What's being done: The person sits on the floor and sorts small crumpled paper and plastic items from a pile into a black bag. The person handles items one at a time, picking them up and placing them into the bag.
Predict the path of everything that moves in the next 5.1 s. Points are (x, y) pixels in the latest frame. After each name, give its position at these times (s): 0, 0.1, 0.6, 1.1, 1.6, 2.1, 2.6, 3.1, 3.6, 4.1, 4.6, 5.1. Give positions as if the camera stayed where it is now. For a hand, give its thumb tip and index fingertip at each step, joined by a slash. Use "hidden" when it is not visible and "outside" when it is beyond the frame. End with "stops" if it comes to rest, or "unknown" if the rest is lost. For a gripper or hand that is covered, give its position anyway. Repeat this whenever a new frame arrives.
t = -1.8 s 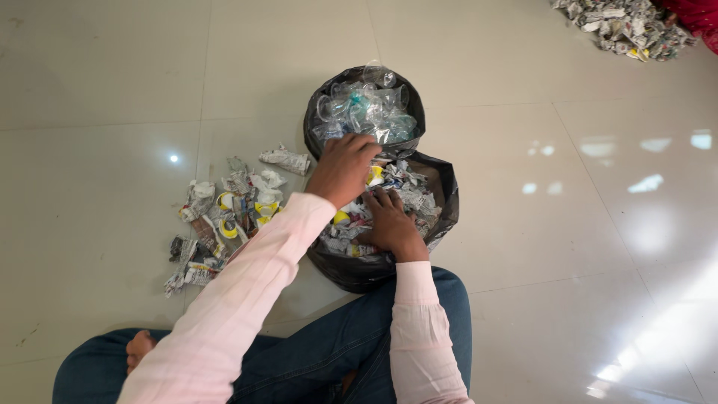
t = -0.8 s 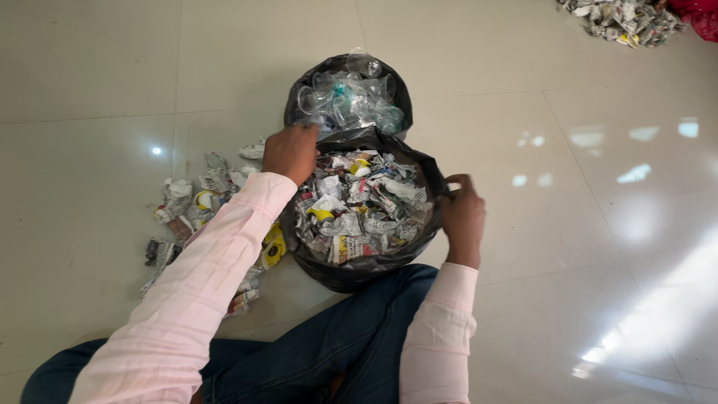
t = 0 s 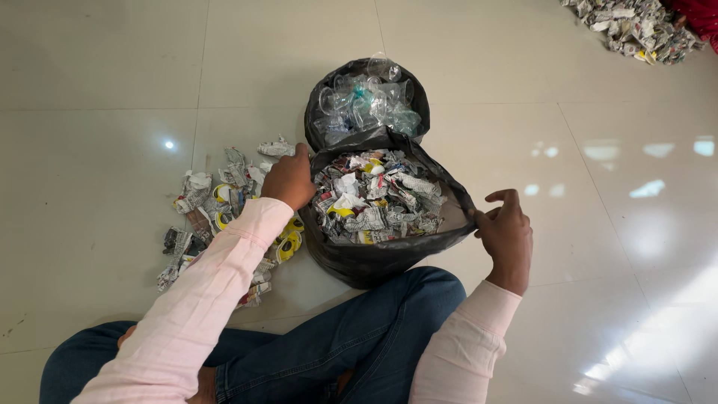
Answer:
grey crumpled newspaper piece: (236, 163) (236, 163) (236, 163) (236, 163) (236, 163) (236, 163) (236, 163) (236, 163) (236, 163) (233, 162) (238, 214) (246, 250)
left hand: (308, 182)/(302, 156) (307, 184)/(302, 160) (348, 143)/(347, 133) (341, 139)/(337, 129) (327, 228)/(303, 209) (328, 237)/(313, 225) (326, 238)/(310, 229) (304, 239)/(292, 228) (202, 232)/(202, 230) (248, 168)/(227, 164) (238, 227)/(236, 227) (248, 264)/(247, 249)
right hand: (469, 213)/(487, 205) (473, 214)/(489, 209) (446, 189)/(445, 178) (459, 185)/(463, 171) (335, 236)/(338, 182) (335, 242)/(337, 203) (327, 224)/(343, 169) (361, 211)/(387, 175) (233, 315)/(222, 294) (245, 280)/(246, 272) (271, 235)/(267, 227) (265, 255)/(264, 249)

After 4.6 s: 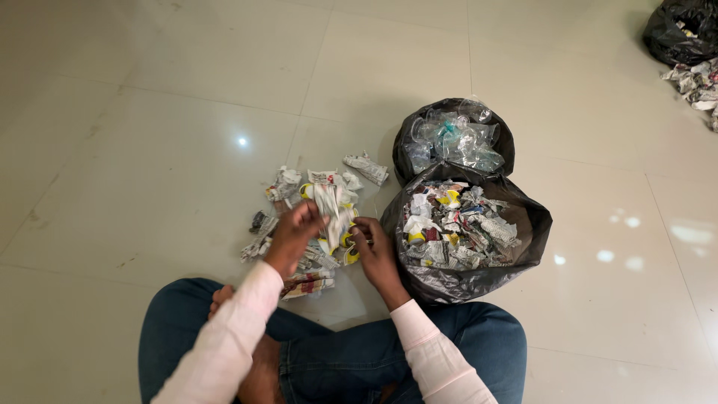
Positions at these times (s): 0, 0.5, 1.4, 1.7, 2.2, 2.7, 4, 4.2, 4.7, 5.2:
grey crumpled newspaper piece: (330, 209) (326, 242) (338, 247) (326, 247) (348, 247) (521, 224) hidden hidden hidden hidden
left hand: (327, 220)/(325, 220) (325, 254)/(327, 241) (332, 256)/(329, 250) (324, 259)/(331, 251) (323, 247)/(329, 246) (329, 251)/(335, 249) (327, 257)/(333, 254) (324, 257)/(329, 255) (258, 237)/(252, 233) (254, 237)/(248, 235)
right hand: (353, 233)/(351, 225) (341, 250)/(341, 245) (352, 238)/(352, 229) (332, 261)/(327, 238) (349, 253)/(343, 247) (534, 205)/(516, 220) (473, 219)/(476, 198) (464, 206)/(464, 193) (315, 305)/(317, 295) (323, 287)/(316, 272)

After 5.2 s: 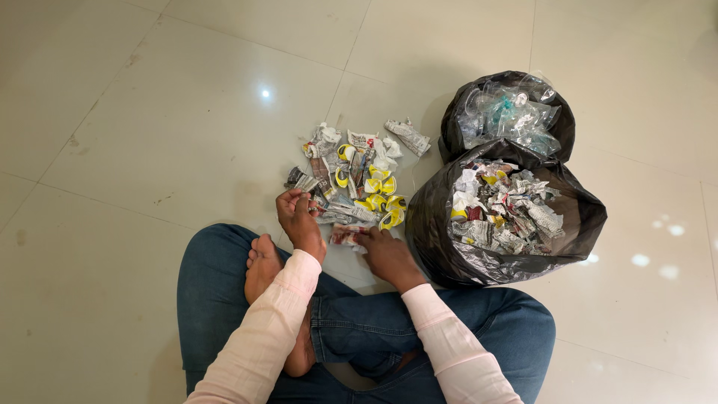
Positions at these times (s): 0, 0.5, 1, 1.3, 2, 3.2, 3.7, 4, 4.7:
small white tissue scrap: hidden hidden (357, 232) (368, 216) (432, 223) hidden hidden hidden hidden
crumpled white tissue: (392, 147) (392, 147) (392, 147) (392, 147) (392, 147) (392, 147) (397, 143) (403, 143) (420, 209)
crumpled white tissue: (384, 160) (384, 160) (384, 160) (384, 160) (384, 160) (384, 160) (391, 150) (396, 146) (373, 200)
left hand: (306, 196)/(300, 193) (322, 195)/(317, 191) (331, 198)/(327, 194) (342, 198)/(340, 192) (366, 200)/(375, 200) (347, 197)/(344, 192) (359, 195)/(357, 191) (360, 193)/(359, 191) (368, 200)/(371, 194)
right hand: (365, 256)/(359, 240) (376, 240)/(375, 235) (365, 241)/(364, 230) (375, 224)/(384, 217) (449, 222)/(440, 214) (387, 220)/(386, 214) (389, 160)/(401, 138) (405, 151)/(405, 140) (427, 210)/(409, 195)

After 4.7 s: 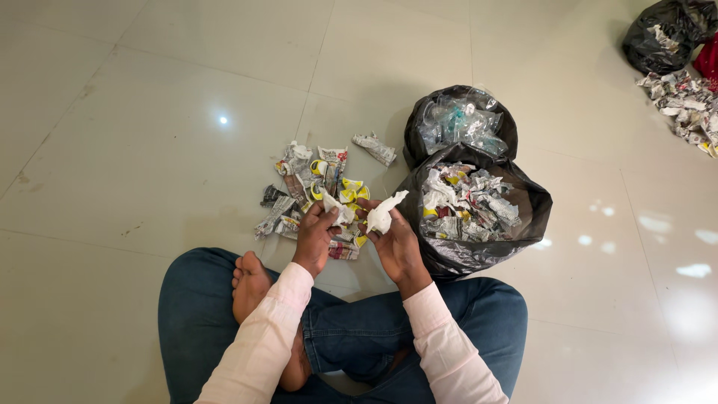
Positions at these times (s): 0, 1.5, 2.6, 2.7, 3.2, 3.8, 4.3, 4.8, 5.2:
crumpled white tissue: (384, 213) (505, 234) stops
crumpled white tissue: (338, 210) (359, 230) (371, 239) (373, 239) (469, 199) (444, 205) (439, 211) stops
left hand: (333, 210)/(336, 204) (360, 232)/(358, 229) (369, 242)/(366, 235) (370, 242)/(364, 236) (370, 242)/(377, 232) (443, 224)/(439, 204) (428, 226)/(427, 202) (432, 239)/(434, 197) (432, 243)/(435, 199)
right hand: (390, 213)/(373, 201) (517, 223)/(516, 215) (452, 221)/(449, 217) (410, 232)/(412, 217) (482, 210)/(472, 193) (450, 230)/(442, 218) (508, 231)/(508, 225) (455, 225)/(452, 211) (428, 221)/(424, 210)

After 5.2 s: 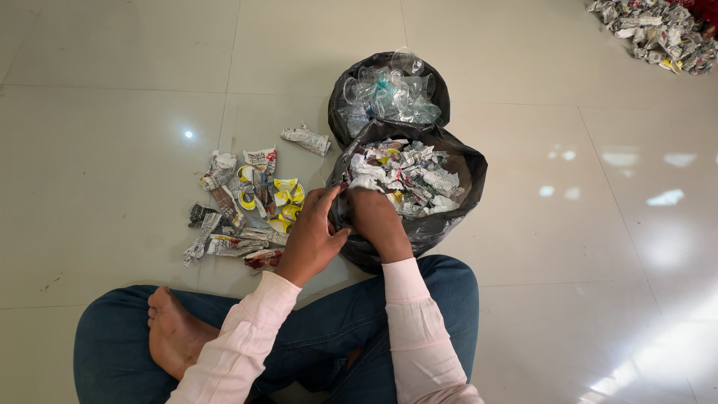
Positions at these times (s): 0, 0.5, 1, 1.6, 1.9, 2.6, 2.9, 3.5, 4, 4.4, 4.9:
black bag of crumpled paper: (406, 194) (405, 197) (392, 190) stops
red-printed newspaper piece: (264, 259) (264, 259) (264, 259) (259, 264) (263, 251) (264, 223) (269, 231) (270, 231) (282, 225) (300, 217) hidden
left hand: (346, 233)/(339, 186) (347, 221)/(341, 185) (230, 218)/(221, 203) (228, 221)/(224, 212) (249, 225)/(241, 215) (261, 223)/(262, 211) (265, 231)/(265, 212) (272, 233)/(273, 230) (261, 228)/(271, 218) (259, 222)/(269, 221) (270, 226)/(279, 224)
right hand: (353, 207)/(348, 197) (397, 187)/(388, 179) (347, 218)/(322, 198) (279, 264)/(274, 253) (278, 247)/(282, 242) (286, 225)/(287, 219) (278, 229)/(275, 215) (280, 238)/(271, 217) (294, 226)/(274, 211) (301, 213)/(304, 229) (507, 140)/(486, 172)

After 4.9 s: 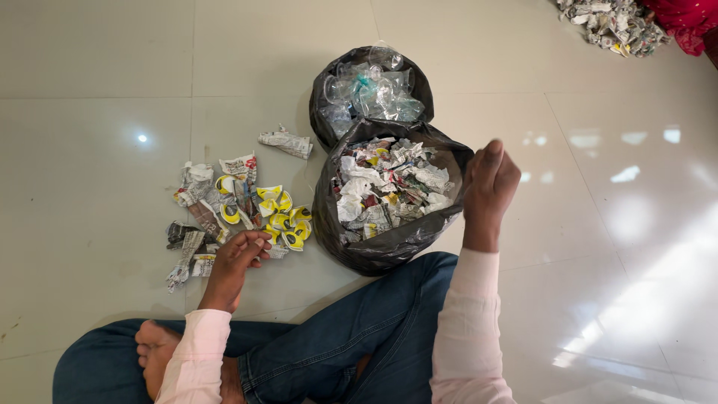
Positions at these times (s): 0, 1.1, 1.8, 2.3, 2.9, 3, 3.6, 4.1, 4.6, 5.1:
left hand: (259, 243)/(267, 240) (264, 248)/(272, 244) (262, 249)/(269, 245) (263, 253)/(269, 247) (262, 253)/(268, 247) (262, 253)/(268, 247) (261, 252)/(264, 246) (345, 209)/(336, 183) (325, 182)/(329, 158) (442, 262)/(446, 248)
right hand: (500, 142)/(479, 173) (441, 169)/(433, 159) (467, 157)/(455, 147) (443, 158)/(434, 151) (436, 159)/(427, 152) (432, 159)/(421, 152) (440, 167)/(432, 158) (467, 204)/(467, 203) (482, 198)/(483, 196) (470, 197)/(472, 193)

